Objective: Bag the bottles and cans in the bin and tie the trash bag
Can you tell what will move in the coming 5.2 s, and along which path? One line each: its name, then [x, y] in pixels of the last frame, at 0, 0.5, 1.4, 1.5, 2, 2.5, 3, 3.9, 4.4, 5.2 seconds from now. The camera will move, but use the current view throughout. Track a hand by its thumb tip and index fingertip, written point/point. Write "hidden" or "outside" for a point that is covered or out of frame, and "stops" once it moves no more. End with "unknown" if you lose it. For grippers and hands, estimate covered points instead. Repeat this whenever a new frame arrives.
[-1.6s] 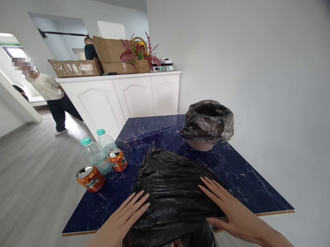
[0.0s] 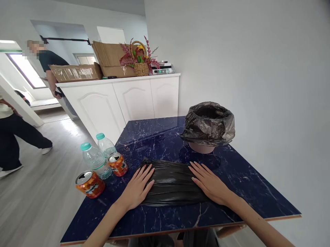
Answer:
empty black plastic bag: [173, 183] [176, 184] [206, 180] [210, 180] [206, 174] [203, 184] [209, 183] [208, 188] [207, 188] [226, 166]
left hand: [152, 183]/[155, 169] [130, 196]/[134, 185] [197, 185]/[199, 165] [205, 186]/[208, 164] [211, 196]/[212, 175] [198, 186]/[204, 171] [190, 186]/[197, 176] [189, 175]/[189, 170] [163, 168]/[164, 165] [161, 174]/[163, 172]
right hand: [194, 180]/[188, 166] [140, 204]/[140, 197] [222, 195]/[216, 189] [232, 198]/[237, 185] [200, 183]/[197, 169] [199, 183]/[200, 168] [196, 215]/[192, 189] [192, 198]/[192, 177] [192, 213]/[198, 189] [236, 171]/[234, 169]

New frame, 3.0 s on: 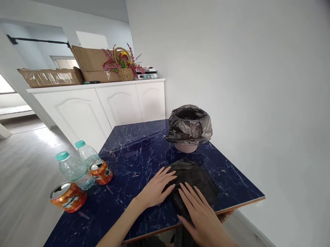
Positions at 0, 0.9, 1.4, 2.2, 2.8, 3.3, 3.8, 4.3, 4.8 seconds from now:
empty black plastic bag: [191, 182] [190, 187] [187, 186] [204, 165] [205, 167] [205, 175] stops
left hand: [174, 187]/[181, 177] [174, 177]/[174, 172] [148, 173]/[150, 170] [147, 179]/[148, 177] [147, 185]/[149, 181] [131, 205]/[134, 188] [132, 205]/[134, 191] stops
right hand: [181, 215]/[176, 190] [176, 199]/[176, 179] [177, 214]/[182, 189] [215, 168]/[214, 167] [199, 171]/[202, 159] [172, 191]/[170, 174] [173, 191]/[171, 176] stops

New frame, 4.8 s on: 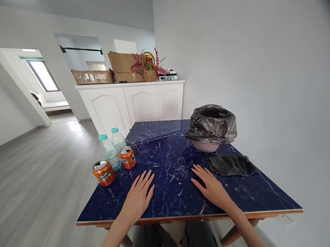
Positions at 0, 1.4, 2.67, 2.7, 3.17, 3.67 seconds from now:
mauve plastic waste bin: [209, 135] [210, 132] [179, 144] [178, 146] [171, 158] [171, 159]
translucent black bin liner: [212, 125] [213, 124] [179, 139] [178, 140] [171, 153] [170, 150]
left hand: [154, 188]/[157, 175] [151, 188]/[155, 175] [149, 190]/[154, 176] [149, 190]/[154, 176] [148, 191]/[153, 177] [117, 158]/[121, 154]
right hand: [193, 181]/[190, 168] [203, 145]/[198, 137] [184, 136]/[183, 137] [182, 138]/[181, 139] [182, 160]/[191, 133] [201, 178]/[199, 173]

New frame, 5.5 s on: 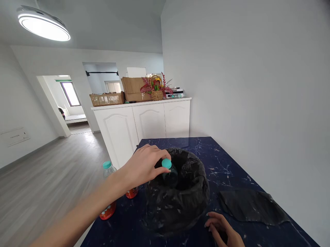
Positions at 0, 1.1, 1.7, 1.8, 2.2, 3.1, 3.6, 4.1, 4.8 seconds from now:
clear bottle with teal cap: [110, 174] [113, 181] [132, 141] [154, 153] [181, 178] [176, 184] stops
orange soda can: [132, 191] [132, 191] [132, 191] [132, 191] [132, 191] [126, 189] [156, 158] [162, 184] [162, 184]
orange soda can: [107, 211] [107, 211] [107, 211] [107, 211] [107, 211] [107, 211] [107, 211] [107, 211] [116, 165]
left hand: [169, 171]/[169, 162] [111, 164]/[111, 160] [115, 141]/[111, 127] [138, 148]/[136, 132] [185, 180]/[189, 169] [136, 191]/[140, 173] [160, 162]/[157, 134] [129, 164]/[128, 151] [116, 159]/[113, 155]

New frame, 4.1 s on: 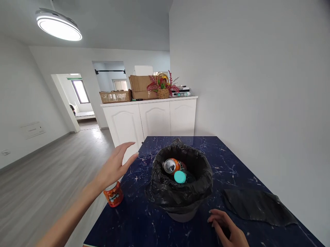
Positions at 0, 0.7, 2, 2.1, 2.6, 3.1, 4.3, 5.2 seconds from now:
translucent black bin liner: [181, 179] [181, 179] [181, 177] [181, 174] [182, 158] [182, 151] [148, 114] [108, 223]
orange soda can: [113, 193] [125, 156] [185, 163] [185, 163] hidden hidden hidden hidden
left hand: [137, 156]/[136, 144] [126, 150]/[123, 147] [155, 157]/[159, 171] [156, 152]/[157, 159] [165, 127]/[161, 130] [160, 115]/[160, 117] [68, 61]/[55, 67] [50, 175]/[44, 177]
right hand: [213, 220]/[209, 213] [213, 221]/[209, 213] [213, 164]/[207, 174] [209, 162]/[208, 167] [212, 138]/[214, 136] [215, 125]/[210, 127] [219, 60]/[237, 61] [168, 176]/[176, 184]

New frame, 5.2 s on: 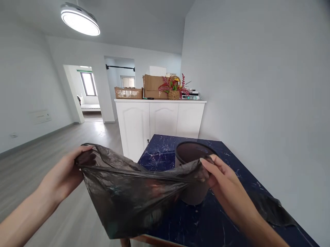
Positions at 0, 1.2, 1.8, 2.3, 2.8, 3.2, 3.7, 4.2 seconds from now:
translucent black bin liner: [142, 196] [156, 222] [155, 214] [151, 215] [144, 220] [148, 220] [153, 221] [156, 218]
left hand: [95, 151]/[92, 151] [141, 213]/[132, 186] [169, 192]/[160, 206] [152, 190]/[148, 177] [115, 190]/[120, 186] [133, 196]/[138, 187] [138, 184]/[142, 198] [158, 196]/[159, 188]
right hand: [202, 159]/[204, 168] [189, 184]/[195, 202] [172, 194]/[178, 168] unknown

